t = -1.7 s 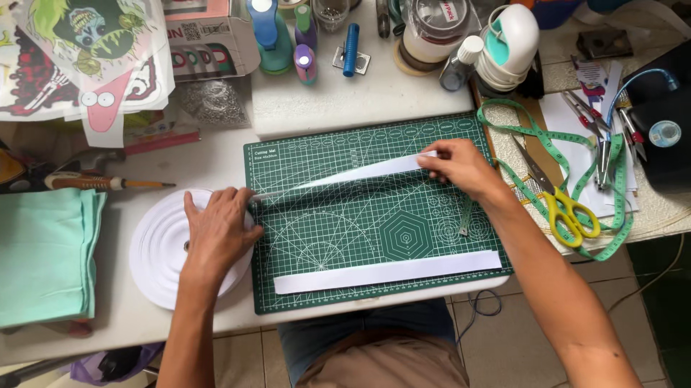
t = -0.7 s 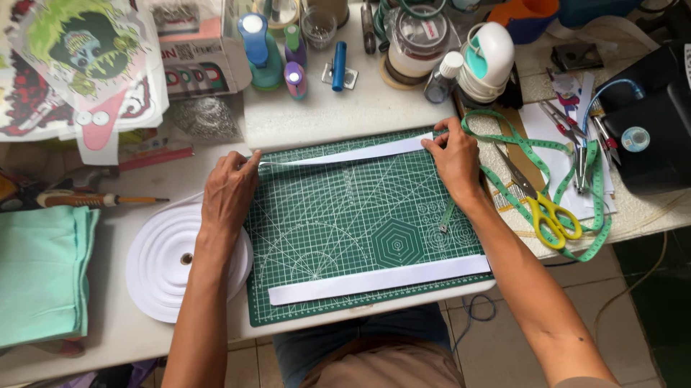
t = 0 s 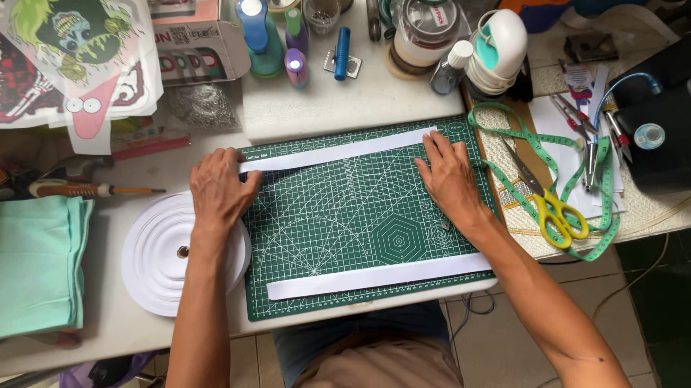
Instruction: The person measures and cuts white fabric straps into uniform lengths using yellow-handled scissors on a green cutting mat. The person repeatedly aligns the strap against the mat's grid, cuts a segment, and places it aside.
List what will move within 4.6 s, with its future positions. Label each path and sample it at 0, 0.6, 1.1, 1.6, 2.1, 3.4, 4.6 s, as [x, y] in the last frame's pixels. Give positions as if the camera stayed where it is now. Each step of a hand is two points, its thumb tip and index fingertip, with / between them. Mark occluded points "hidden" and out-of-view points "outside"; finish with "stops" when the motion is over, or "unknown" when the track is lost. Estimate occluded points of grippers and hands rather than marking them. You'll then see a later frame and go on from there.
left hand: [250, 170]/[239, 166] [246, 160]/[238, 162] [244, 155]/[237, 155] [240, 150]/[234, 152] [236, 150]/[234, 150] [236, 156]/[231, 152] [239, 151]/[234, 146]

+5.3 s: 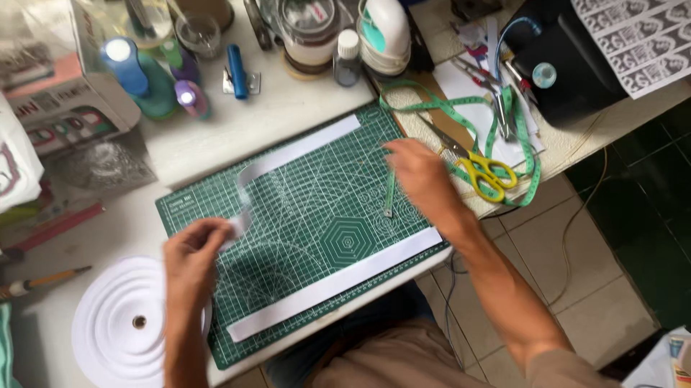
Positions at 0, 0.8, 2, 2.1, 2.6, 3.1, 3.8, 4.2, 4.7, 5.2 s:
yellow-handled scissors: [473, 164] [523, 187] [332, 289] [330, 287] [329, 289] [328, 288] [435, 167] [446, 168] [432, 169] [432, 169]
white fabric strap segment: [283, 157] [284, 158] [289, 173] [289, 173] [290, 171] [294, 168] [281, 181] [281, 181] [273, 190] [286, 186]
left hand: [227, 227]/[232, 223] [263, 238]/[268, 230] [265, 249]/[258, 246] [263, 248]/[258, 248] [266, 247]/[260, 250] [262, 246]/[257, 247] [211, 232]/[206, 229] [198, 211]/[192, 208] [150, 206]/[131, 199] [262, 209]/[246, 186]
right hand: [393, 162]/[389, 146] [518, 207]/[505, 180] [348, 309]/[325, 294] [347, 309]/[324, 296] [336, 313]/[332, 300] [338, 312]/[335, 301] [453, 185]/[460, 161] [414, 160]/[409, 142] [346, 130]/[336, 119] [354, 153]/[352, 143]

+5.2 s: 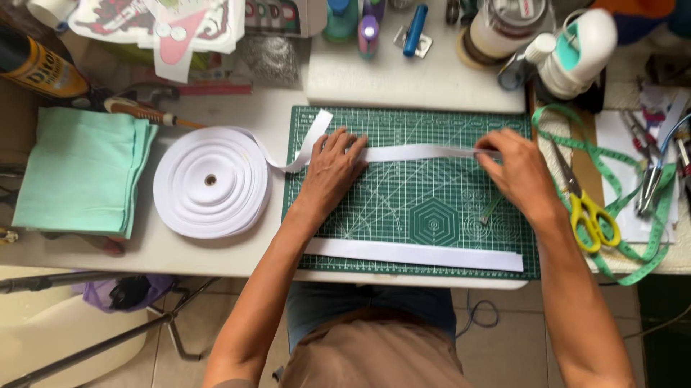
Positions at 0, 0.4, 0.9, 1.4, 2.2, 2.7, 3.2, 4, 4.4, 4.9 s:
white fabric strap segment: [408, 152] [444, 194] [414, 258] [413, 257] [419, 256] [419, 256] [401, 254] stops
white fabric strap segment: hidden hidden hidden hidden hidden hidden hidden hidden [327, 161] [386, 143]
left hand: [364, 163]/[364, 136] [356, 187]/[347, 182] [308, 250]/[307, 243] [312, 250]/[310, 237] [326, 260]/[325, 240] [325, 261]/[324, 242] [310, 183]/[298, 164] [316, 174]/[317, 160] [263, 167]/[261, 125] [262, 180]/[251, 175]
right hand: [476, 156]/[479, 146] [532, 206]/[531, 200] [526, 268]/[525, 262] [517, 266]/[522, 259] [507, 275]/[504, 253] [507, 275]/[508, 253] [492, 243]/[497, 218] [332, 191]/[332, 177] [371, 168]/[371, 175] [481, 153]/[482, 155]

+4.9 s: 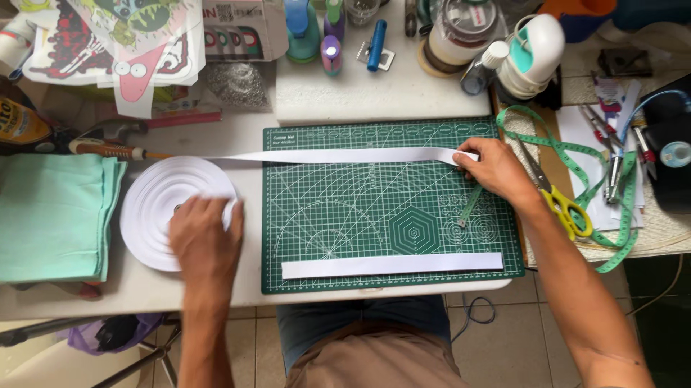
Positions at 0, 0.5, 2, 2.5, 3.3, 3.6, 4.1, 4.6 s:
white fabric strap segment: [362, 155] [367, 151] [370, 138] [369, 138] [372, 138] [370, 138] [370, 137] [362, 139]
left hand: [238, 206]/[227, 202] [322, 191]/[300, 158] [305, 168]/[289, 149] [300, 166]/[286, 149] [294, 165]/[285, 147] stops
right hand: [454, 157]/[455, 158] [444, 165]/[461, 141] [429, 167]/[445, 141] [428, 168]/[446, 142] [432, 173]/[449, 146] [431, 171]/[447, 145] [430, 171]/[445, 142] [426, 169]/[443, 140]

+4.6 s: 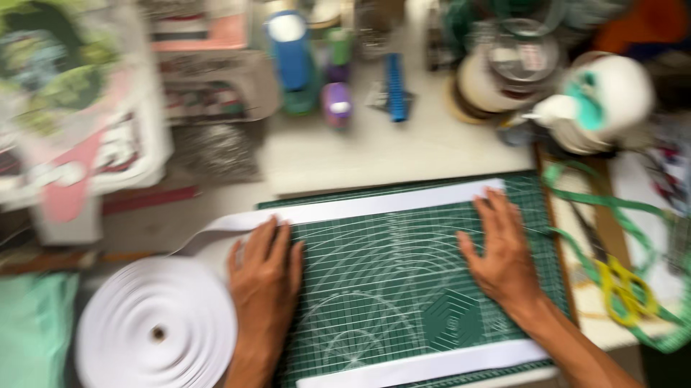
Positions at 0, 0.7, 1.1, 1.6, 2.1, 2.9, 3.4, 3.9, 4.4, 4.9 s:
left hand: [298, 245]/[283, 222] [293, 245]/[281, 224] [296, 247]/[283, 227] [296, 247]/[282, 224] [299, 240]/[282, 217] [296, 239]/[280, 220] [279, 232]/[273, 215] [260, 208]/[248, 196] [262, 201]/[250, 198] [260, 205]/[255, 199]

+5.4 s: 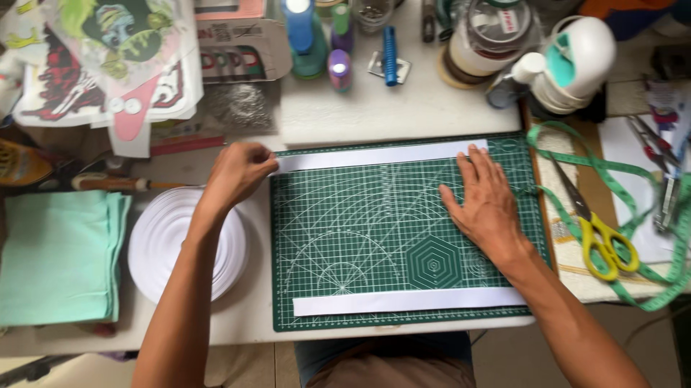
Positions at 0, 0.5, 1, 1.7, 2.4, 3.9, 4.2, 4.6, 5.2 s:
yellow-handled scissors: [595, 228] [595, 228] [595, 228] [625, 279] [417, 326] [405, 304] [406, 302] [449, 286] [581, 212]
white fabric strap segment: [382, 155] [428, 189] [470, 203] [412, 216] [385, 254] [390, 245] [385, 248] stops
left hand: [275, 160]/[270, 161] [354, 247]/[355, 245] [371, 252]/[369, 248] [363, 245]/[366, 243] [349, 240]/[352, 235] [360, 251]/[350, 253] [357, 251]/[349, 254] [336, 245]/[329, 243] [324, 166]/[320, 160]
right hand: [443, 187]/[462, 154] [466, 238]/[475, 202] [632, 283]/[638, 271] [632, 299]/[618, 268] [426, 364]/[399, 326] [394, 333]/[392, 310] [396, 332]/[395, 313] [437, 301]/[441, 281] [593, 237]/[604, 219]

